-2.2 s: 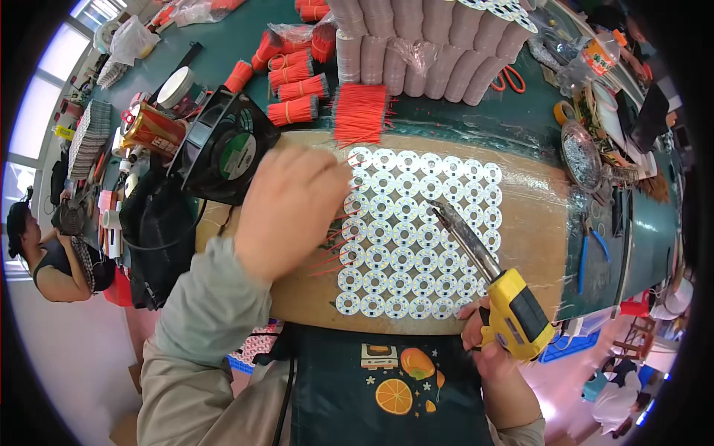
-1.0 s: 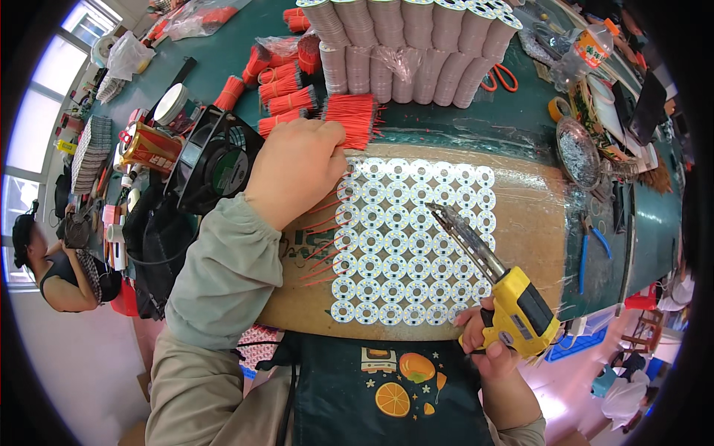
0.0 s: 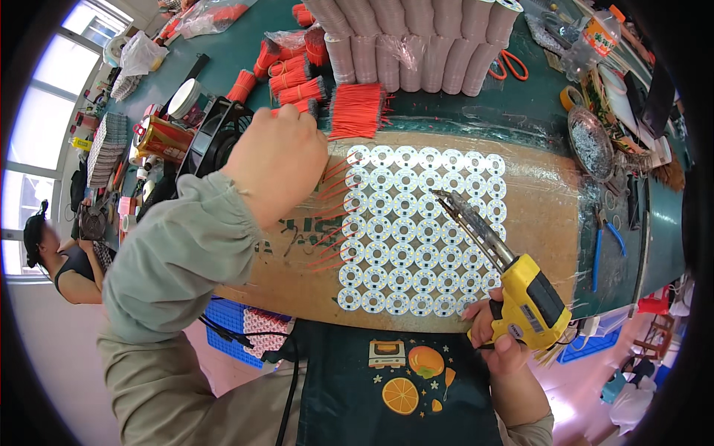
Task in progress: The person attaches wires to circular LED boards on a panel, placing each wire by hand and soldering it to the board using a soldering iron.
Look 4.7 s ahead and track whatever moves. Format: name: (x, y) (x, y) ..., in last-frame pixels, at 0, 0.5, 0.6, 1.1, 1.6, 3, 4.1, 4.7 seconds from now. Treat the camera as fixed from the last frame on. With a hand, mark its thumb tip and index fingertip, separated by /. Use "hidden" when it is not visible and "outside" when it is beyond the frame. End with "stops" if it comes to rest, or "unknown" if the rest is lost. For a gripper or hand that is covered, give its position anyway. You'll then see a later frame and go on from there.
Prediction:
yellow soldering gun: (519, 275) (525, 274) (526, 274) (479, 333) (482, 312) (519, 272) (524, 280) (459, 347)
small bunch of red wires: hidden hidden (335, 163) (352, 282) (350, 230) (383, 164) (351, 248) (354, 284)
left hand: (299, 157)/(296, 150) (302, 173)/(301, 161) (308, 180)/(312, 166) (333, 291)/(345, 277) (335, 236)/(340, 225) (377, 166)/(368, 164) (336, 253)/(338, 244) (336, 291)/(341, 279)
right hand: (502, 343)/(491, 284) (504, 341)/(494, 282) (506, 340)/(496, 283) (449, 389)/(456, 366) (455, 379)/(459, 316) (502, 345)/(488, 285) (500, 353)/(496, 287) (440, 393)/(441, 358)

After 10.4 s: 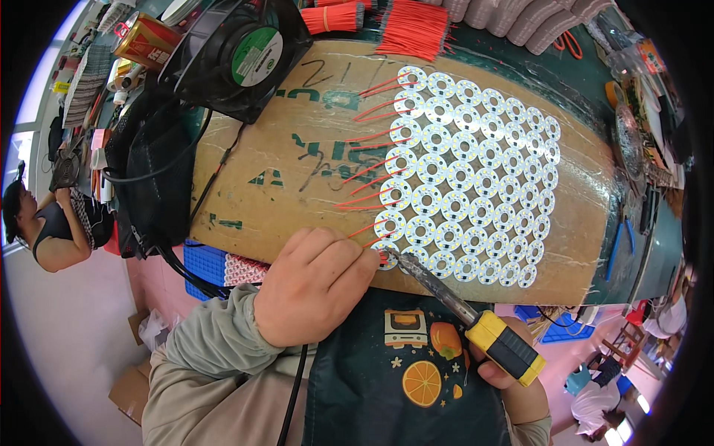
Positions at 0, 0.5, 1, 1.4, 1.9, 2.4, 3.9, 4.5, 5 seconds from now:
yellow soldering gun: (485, 328) (482, 327) (498, 329) (496, 339) (490, 334) (497, 336) (496, 335) (505, 337) (501, 344)
small bunch of red wires: (382, 259) (381, 259) (381, 260) (389, 271) (389, 269) hidden (410, 262) (411, 262) (416, 276)
left hand: (350, 271)/(372, 254) (350, 272)/(372, 252) (352, 275)/(370, 254) (357, 287)/(376, 267) (359, 284)/(379, 264) unknown
right hand: (466, 372)/(472, 336) (462, 371)/(471, 340) (481, 375)/(470, 343) (477, 383)/(478, 343) (470, 379)/(474, 346) (478, 382)/(472, 348) (479, 378)/(486, 357) (487, 380)/(476, 347) (485, 386)/(491, 364)

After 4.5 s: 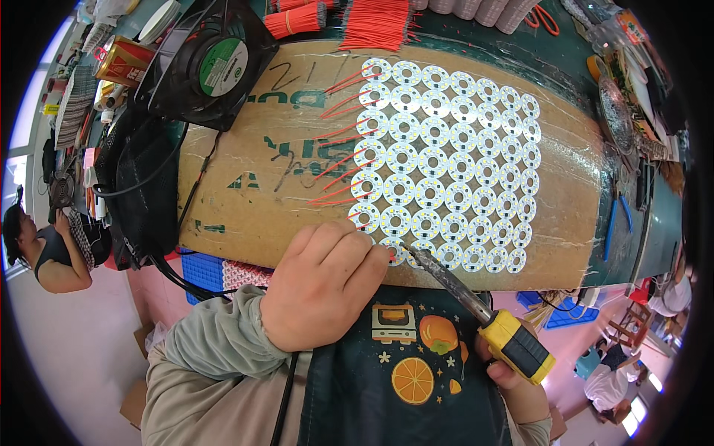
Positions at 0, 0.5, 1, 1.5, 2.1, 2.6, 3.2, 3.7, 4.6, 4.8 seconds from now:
yellow soldering gun: (500, 327) (496, 334) (494, 336) (498, 334) (503, 318) (496, 309) (490, 307) (497, 311) stops
small bunch of red wires: (392, 254) (398, 268) hidden hidden (388, 242) (395, 226) (395, 226) (393, 227) (400, 238) (400, 237)
left hand: (359, 275)/(380, 250) (366, 287)/(390, 261) unknown
right hand: (483, 372)/(471, 338) (481, 378)/(488, 354) (480, 375)/(486, 353) (479, 380)/(483, 345) (477, 366)/(470, 333) (475, 358)/(464, 325) (468, 355)/(463, 323) (476, 359)/(465, 328) (478, 361)/(474, 326) (472, 367)/(481, 333)

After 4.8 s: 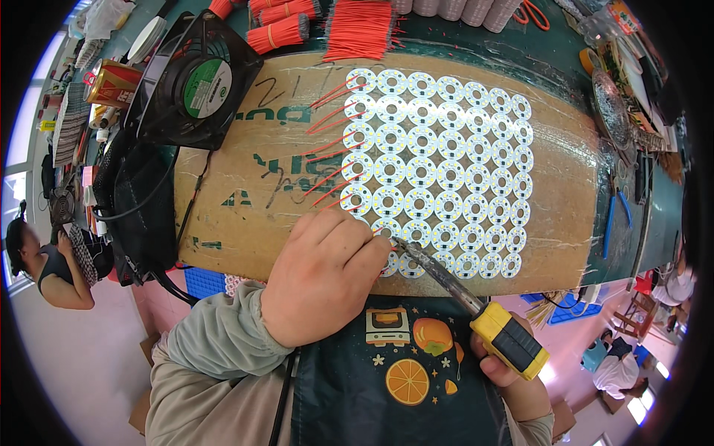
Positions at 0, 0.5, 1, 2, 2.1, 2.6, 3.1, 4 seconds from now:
yellow soldering gun: (491, 319) (490, 318) (505, 318) (496, 303) (493, 302) (487, 303) (486, 302) (493, 305)
small bunch of red wires: (392, 248) (391, 247) (393, 247) (384, 220) (387, 216) stops
left hand: (366, 260)/(383, 245) (367, 262)/(383, 245) (365, 264)/(383, 246) (353, 232)/(377, 217) (354, 230)/(378, 214) (352, 238)/(376, 213) stops
right hand: (469, 371)/(478, 336) (478, 366)/(463, 329) (478, 373)/(478, 328) (465, 361)/(464, 327) (465, 358)/(463, 323) (464, 354)/(458, 316) (464, 354)/(462, 320) (467, 354)/(460, 322)

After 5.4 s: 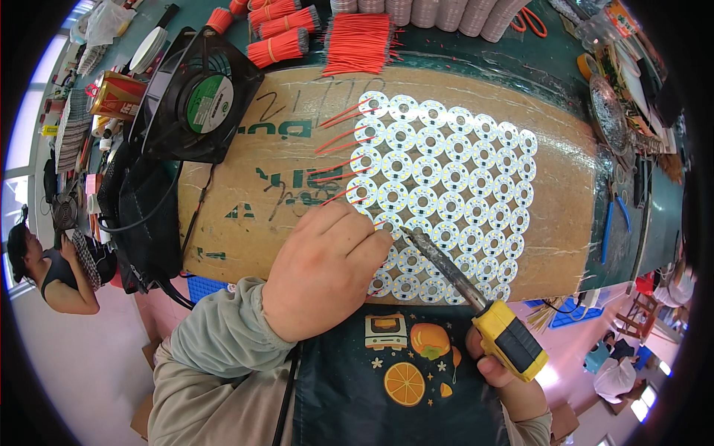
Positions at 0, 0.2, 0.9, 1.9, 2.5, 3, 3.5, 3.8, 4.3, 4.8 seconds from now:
yellow soldering gun: (494, 318) (497, 314) (489, 300) (488, 299) (594, 259) (591, 226) (592, 225) (591, 224) (590, 221) (541, 270)
small bunch of red wires: hidden (392, 237) (395, 203) hidden hidden hidden hidden hidden hidden hidden
small bunch of red wires: hidden hidden hidden hidden hidden hidden hidden (364, 76) (360, 91) (390, 205)
right hand: (469, 364)/(468, 345) (467, 359)/(471, 353) (465, 349)/(454, 323) (463, 347)/(456, 326) (562, 316)/(559, 253) (571, 283)/(565, 231) (572, 282)/(561, 231) (572, 282)/(560, 231) (570, 280)/(560, 230) (516, 344)/(510, 292)

